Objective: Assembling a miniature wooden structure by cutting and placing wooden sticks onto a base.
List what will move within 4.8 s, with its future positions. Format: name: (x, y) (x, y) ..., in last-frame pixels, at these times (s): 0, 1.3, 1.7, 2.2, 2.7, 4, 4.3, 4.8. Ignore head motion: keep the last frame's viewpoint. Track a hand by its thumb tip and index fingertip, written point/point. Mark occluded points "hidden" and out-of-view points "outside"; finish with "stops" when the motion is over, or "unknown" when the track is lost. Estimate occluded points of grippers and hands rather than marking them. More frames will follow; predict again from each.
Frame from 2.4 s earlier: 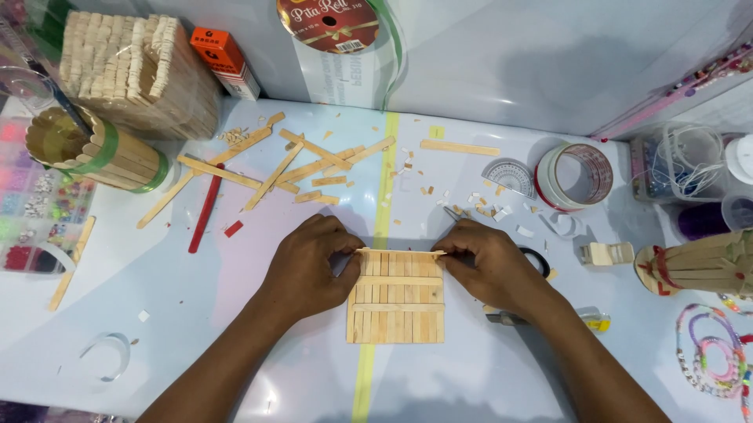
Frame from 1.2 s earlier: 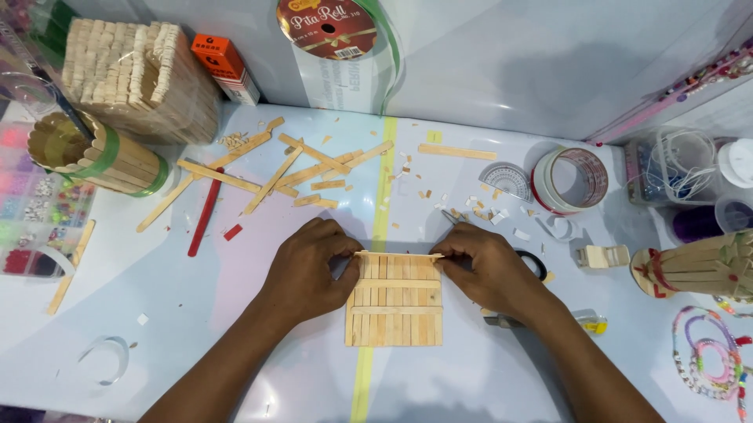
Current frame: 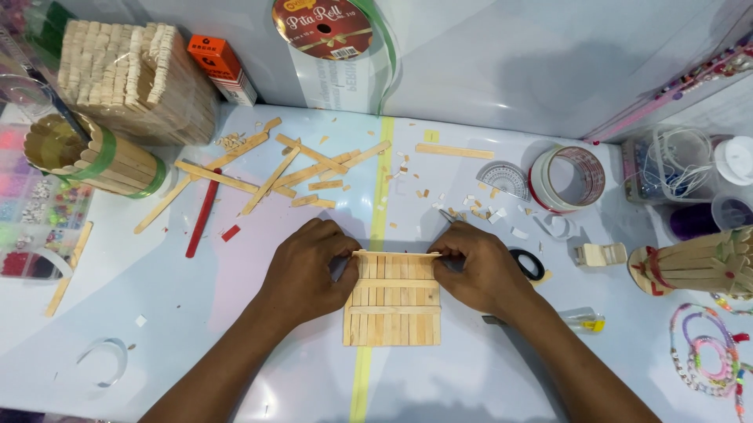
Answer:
square popsicle-stick base panel: (392, 301) (391, 305) (363, 315) (254, 338) stops
narrow popsicle-stick wall panel: (395, 254) (417, 224) (430, 215) (378, 271) (376, 283) stops
small wooden stick offcut: (324, 203) (324, 203) (324, 203) (324, 203) (320, 204) (387, 202) (385, 221) (393, 246)
small wooden stick offcut: (305, 200) (305, 200) (305, 200) (305, 200) hidden (384, 199) (382, 221) (394, 245)
left hand: (353, 259)/(358, 252) (349, 264)/(354, 255) (320, 279)/(321, 268) (237, 270)/(233, 263) (291, 211)/(297, 201) (371, 221)/(375, 210) (364, 227)/(373, 218) (385, 251)/(385, 226)
right hand: (435, 262)/(435, 262) (452, 240)/(439, 234) (466, 236)/(454, 224) (415, 270)/(405, 271) (347, 221)/(340, 214) (395, 216)/(389, 206) (404, 231)/(394, 223) (406, 248)/(392, 238)

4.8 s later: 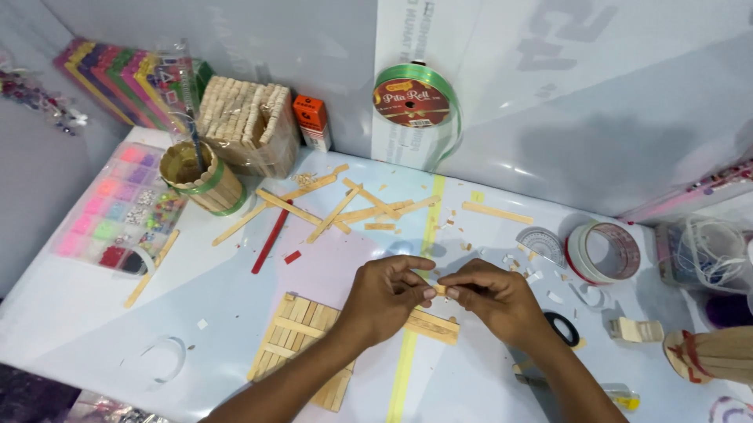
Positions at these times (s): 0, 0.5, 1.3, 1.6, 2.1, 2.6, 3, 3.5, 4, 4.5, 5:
short wooden stick piece: (380, 226) (380, 226) (380, 226) (385, 237) (410, 255) (420, 245) (410, 246) (420, 259) (416, 263) (426, 255) (429, 257)
small wooden stick offcut: (440, 289) (435, 288) (425, 292) stops
small wooden stick offcut: (438, 289) (434, 286) (433, 287) (430, 281) (413, 255) (423, 247) (411, 249) (420, 264) (418, 267) (427, 257) (429, 257)
left hand: (435, 292)/(436, 270) (423, 285)/(422, 274) (370, 227)/(370, 227) (369, 241)/(366, 242) (394, 259)/(402, 245) (403, 245)/(405, 231) (410, 256)/(412, 255) (412, 257)/(416, 246) (417, 264)/(424, 253) (412, 252)/(421, 245) (413, 249)/(423, 250)
right hand: (452, 292)/(440, 281) (438, 300)/(433, 287) (440, 297)/(435, 284) (438, 292)/(431, 277) (420, 257)/(415, 249) (427, 255)/(428, 245) (420, 260)/(417, 256) (426, 266)/(419, 267) (428, 272)/(421, 271) (433, 268)/(437, 254) (438, 266)/(438, 254)

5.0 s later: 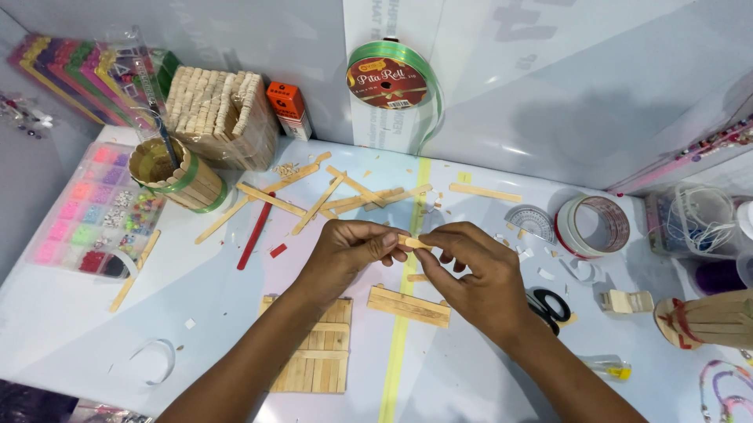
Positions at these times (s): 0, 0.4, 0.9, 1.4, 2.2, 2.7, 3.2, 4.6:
short wooden stick piece: (412, 242) (409, 239) (412, 237) (410, 236) (408, 235) (397, 232) (401, 249) (382, 227)
left hand: (396, 236)/(407, 235) (393, 231)/(403, 228) (398, 234)/(402, 230) (397, 233)/(402, 233) (395, 234)/(403, 227) (400, 235)/(400, 230) (402, 243)/(401, 237) (391, 221)/(388, 219)
right hand: (422, 251)/(420, 239) (414, 250)/(414, 237) (417, 245)/(417, 234) (414, 242)/(413, 233) (414, 242)/(414, 235) (410, 245)/(406, 236) (409, 258)/(402, 255) (442, 266)/(427, 257)

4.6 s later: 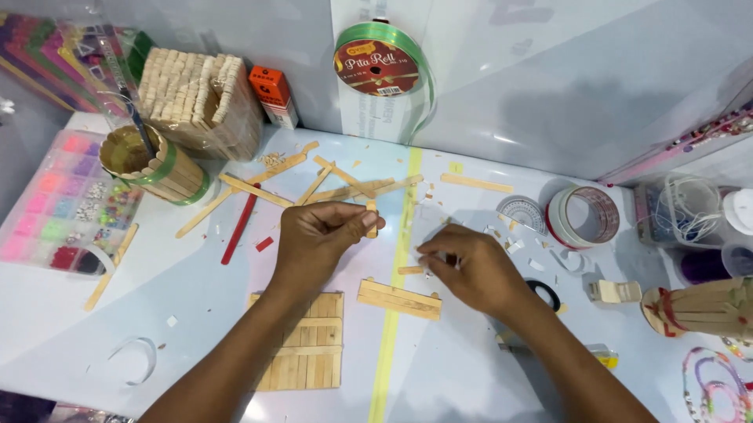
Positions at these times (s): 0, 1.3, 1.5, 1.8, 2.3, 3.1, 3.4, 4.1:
short wooden stick piece: (372, 220) (414, 261) (423, 269) (428, 271) (427, 270) (425, 273) (424, 277) (423, 290)
black-handled scissors: (531, 289) (502, 300) (463, 301) (450, 302) (447, 300) (447, 303) (448, 303) (457, 310)
left hand: (381, 214)/(378, 212) (418, 263)/(419, 261) (426, 278)/(426, 270) (428, 280)/(428, 275) (428, 280)/(427, 277) (428, 281)/(428, 278) (426, 284)/(426, 283) (426, 298)/(428, 295)
right hand: (433, 259)/(418, 250) (498, 337)/(494, 283) (458, 340)/(453, 296) (445, 343)/(442, 293) (443, 338)/(439, 292) (441, 338)/(442, 293) (445, 344)/(445, 299) (460, 357)/(450, 314)

